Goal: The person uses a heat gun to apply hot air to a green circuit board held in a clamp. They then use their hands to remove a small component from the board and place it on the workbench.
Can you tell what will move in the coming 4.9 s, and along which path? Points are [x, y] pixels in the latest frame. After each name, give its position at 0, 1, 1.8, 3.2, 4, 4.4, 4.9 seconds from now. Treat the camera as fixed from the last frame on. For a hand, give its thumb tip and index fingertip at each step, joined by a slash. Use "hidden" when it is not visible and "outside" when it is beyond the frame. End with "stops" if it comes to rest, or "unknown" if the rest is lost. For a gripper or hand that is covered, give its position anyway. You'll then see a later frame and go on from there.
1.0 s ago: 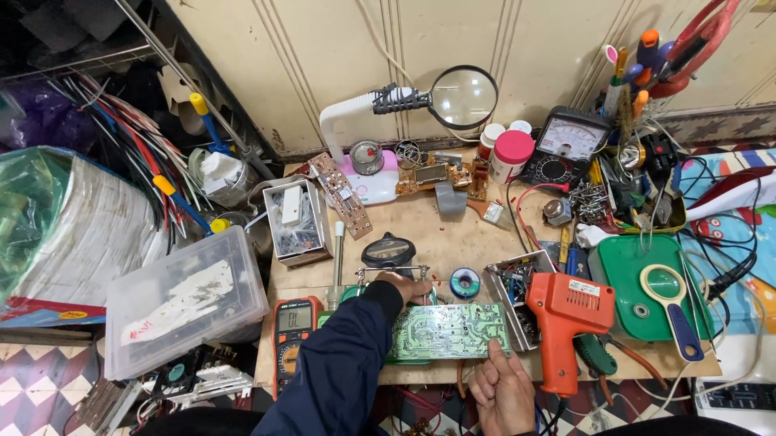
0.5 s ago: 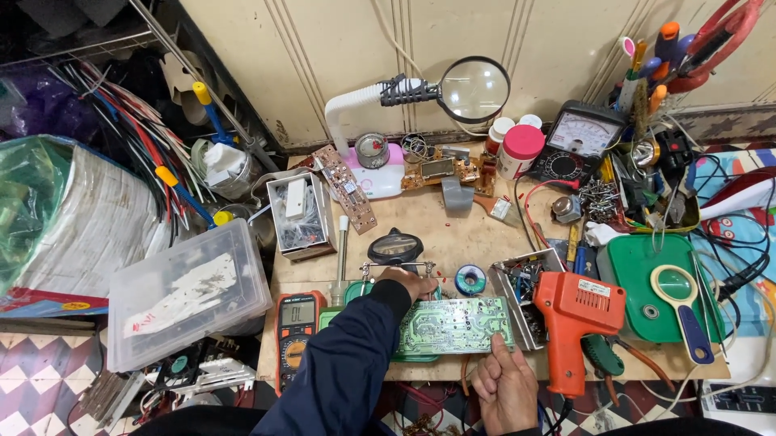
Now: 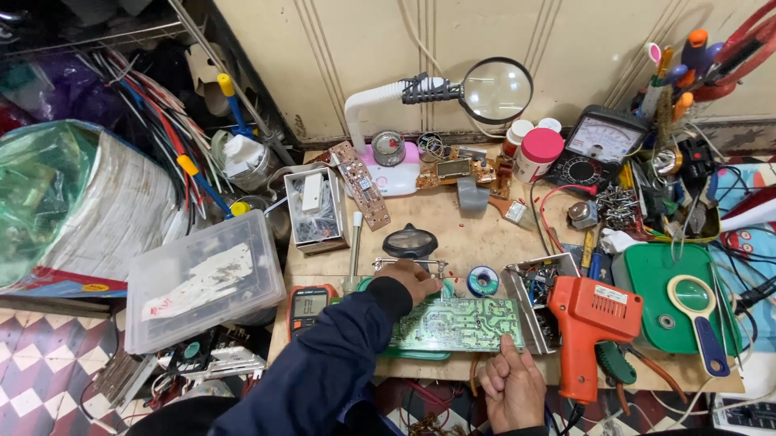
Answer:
green circuit board: [434, 325] [422, 324] [423, 326] [415, 321] stops
left hand: [443, 280]/[423, 277] [353, 284]/[354, 285] [381, 280]/[374, 289] [377, 275]/[373, 286] [210, 355]/[224, 328] [393, 399]/[400, 377] [371, 374]/[380, 366]

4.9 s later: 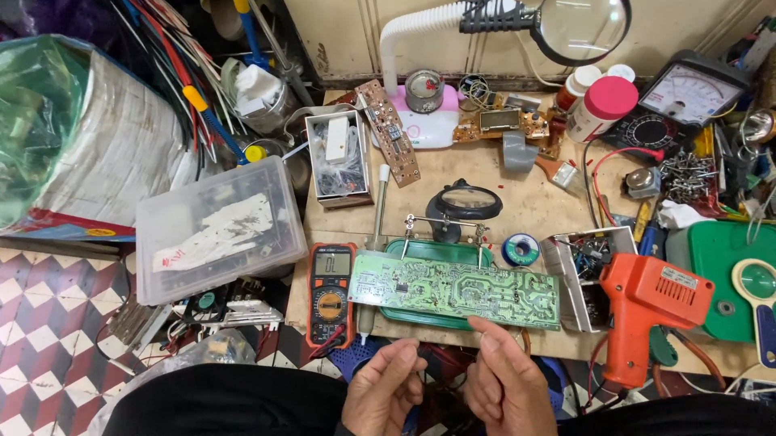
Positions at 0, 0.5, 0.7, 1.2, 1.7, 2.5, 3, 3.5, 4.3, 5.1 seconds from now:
thin wire strand: hidden hidden hidden [419, 350] [413, 346] [427, 360] [423, 357] [434, 351] [410, 336] [410, 341]
left hand: [408, 351]/[415, 341] [432, 373]/[433, 353] [440, 370]/[445, 360] [392, 336]/[398, 339] [357, 320]/[366, 318] [417, 358]/[425, 355] [407, 341]/[412, 344] [383, 322]/[389, 320] [401, 334]/[404, 340] [394, 327]/[399, 327]
right hand: [483, 337]/[465, 317] [455, 339]/[443, 320] [449, 345]/[437, 324] [448, 369]/[440, 373] [457, 364]/[456, 378] [435, 364]/[434, 371] [440, 368]/[439, 382] [481, 368]/[479, 370] [409, 344]/[410, 328] [421, 349]/[418, 338]

